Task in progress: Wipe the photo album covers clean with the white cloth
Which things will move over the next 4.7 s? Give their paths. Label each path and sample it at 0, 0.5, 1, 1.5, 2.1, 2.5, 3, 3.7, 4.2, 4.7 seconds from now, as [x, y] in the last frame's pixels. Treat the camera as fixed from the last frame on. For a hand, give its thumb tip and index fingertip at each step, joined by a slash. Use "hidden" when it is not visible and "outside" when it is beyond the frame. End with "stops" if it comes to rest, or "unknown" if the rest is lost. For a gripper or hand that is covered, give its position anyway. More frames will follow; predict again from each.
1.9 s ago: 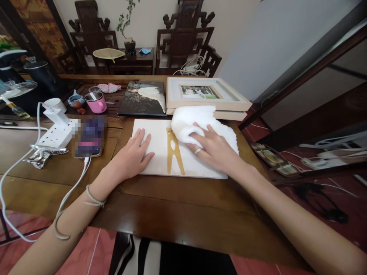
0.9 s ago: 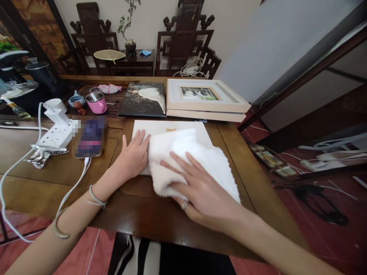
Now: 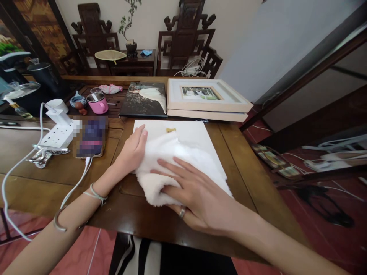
white cloth: [179, 168] [166, 125] [197, 129] [206, 172] [215, 169] [199, 143] [197, 168] [186, 146] [185, 155] [180, 140]
left hand: [145, 131]/[146, 125] [151, 147]/[150, 134] [147, 148]/[146, 135] [150, 149]/[150, 136] [150, 149]/[148, 136] [149, 149]/[148, 136] [149, 149]/[149, 136] stops
right hand: [169, 195]/[155, 189] [151, 129]/[147, 131] [189, 139]/[185, 136] [210, 200]/[200, 201] [209, 194]/[199, 194] [196, 164]/[190, 162] [185, 192]/[176, 190] [168, 167]/[160, 160] [172, 170]/[163, 166] [162, 161]/[155, 155]

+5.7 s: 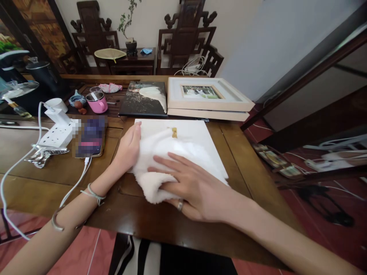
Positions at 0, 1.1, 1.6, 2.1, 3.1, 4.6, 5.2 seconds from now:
white cloth: [175, 163] [213, 148] [209, 137] [218, 162] [206, 156] [219, 177] [205, 131]
white wedding photo album: [177, 146] [175, 148] [175, 148] [176, 154] stops
left hand: [139, 127]/[143, 123] [149, 148]/[147, 135] stops
right hand: [168, 193]/[154, 189] [208, 164]/[202, 167] [203, 146]/[206, 155] [209, 186]/[206, 190] [205, 181]/[198, 182] [228, 209]/[205, 213] [204, 150]/[186, 144]

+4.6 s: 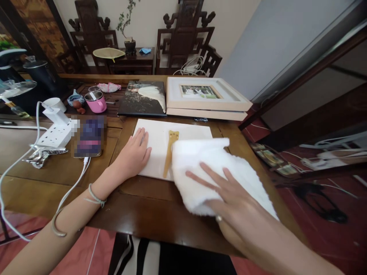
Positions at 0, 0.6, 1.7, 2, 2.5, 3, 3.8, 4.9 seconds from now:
white cloth: [217, 176] [203, 130] [192, 156] [194, 164] [180, 134] [190, 148] [210, 135] [196, 177]
left hand: [149, 149]/[148, 135] [148, 149]/[147, 135] [150, 148]/[150, 136] [148, 149]/[148, 136] [141, 131]/[143, 122] [143, 140]/[143, 128] [145, 145]/[145, 133] [148, 145]/[147, 133]
right hand: [225, 207]/[203, 211] [202, 149]/[185, 144] [182, 185]/[163, 180] [202, 197]/[175, 196] [170, 154]/[153, 149] [200, 174]/[176, 173] [203, 154]/[188, 147] [197, 210]/[174, 209]

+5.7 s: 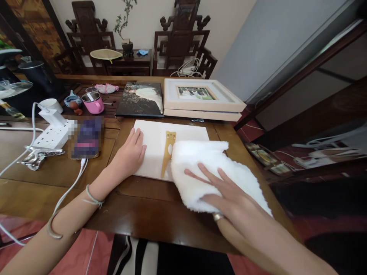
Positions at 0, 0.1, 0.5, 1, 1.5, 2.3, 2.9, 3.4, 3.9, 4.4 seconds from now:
white cloth: [213, 177] [212, 164] [191, 143] [193, 146] [173, 167] [172, 133] [217, 179] [211, 137] [219, 181] [210, 146]
left hand: [145, 146]/[144, 134] [145, 146]/[144, 134] [147, 145]/[145, 133] [144, 147]/[144, 134] [135, 129]/[138, 123] [144, 146]/[148, 134] [143, 146]/[142, 134] stops
right hand: [222, 210]/[195, 206] [218, 197]/[194, 193] [181, 164]/[162, 156] [190, 168]/[170, 163] [173, 193]/[153, 195] [166, 152]/[149, 145] [221, 213]/[208, 220] [202, 154]/[188, 148] [233, 217]/[224, 230] [203, 168]/[187, 165]

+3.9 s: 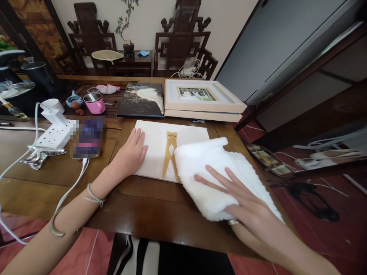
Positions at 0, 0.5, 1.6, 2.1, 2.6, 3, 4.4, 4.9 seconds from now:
white cloth: [221, 180] [215, 147] [195, 177] [189, 138] [230, 148] [237, 149] [300, 240] [288, 245]
white wedding photo album: [174, 151] [172, 150] [173, 150] [174, 150] [190, 145] hidden hidden hidden
left hand: [147, 146]/[145, 134] [145, 145]/[144, 134] [147, 146]/[145, 134] [148, 145]/[145, 133] [152, 138]/[145, 122] unknown
right hand: [234, 215]/[225, 227] [204, 167]/[189, 164] [200, 210]/[182, 215] [180, 155]/[163, 148] [270, 178]/[242, 175] unknown

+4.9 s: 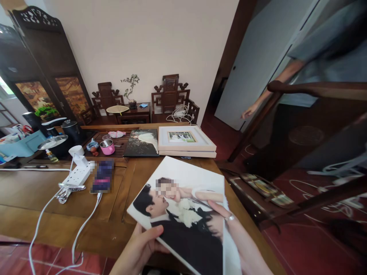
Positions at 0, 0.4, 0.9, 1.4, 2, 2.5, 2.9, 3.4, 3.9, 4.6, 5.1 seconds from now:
white cloth: [231, 248] [209, 235] [187, 221] [212, 222] [212, 222] [212, 222] [212, 222] [212, 222] [212, 222] [212, 222] [205, 210]
white wedding photo album: [182, 210] [150, 199] [115, 198] [112, 193] [106, 176] [111, 154] [125, 149] [134, 146] [155, 142] stops
dark wedding photo album: [142, 143] [142, 143] [142, 143] [131, 145] [126, 142] [124, 137] [126, 137] [132, 138] [138, 138] [129, 138] [143, 172]
left hand: [163, 225]/[164, 215] [137, 221]/[142, 207] [113, 218]/[111, 202] [110, 211]/[111, 200] [107, 189]/[109, 182] [115, 162]/[115, 159] [129, 156]/[128, 154] [138, 150]/[139, 152] [130, 138]/[132, 138] [117, 145]/[119, 141] unknown

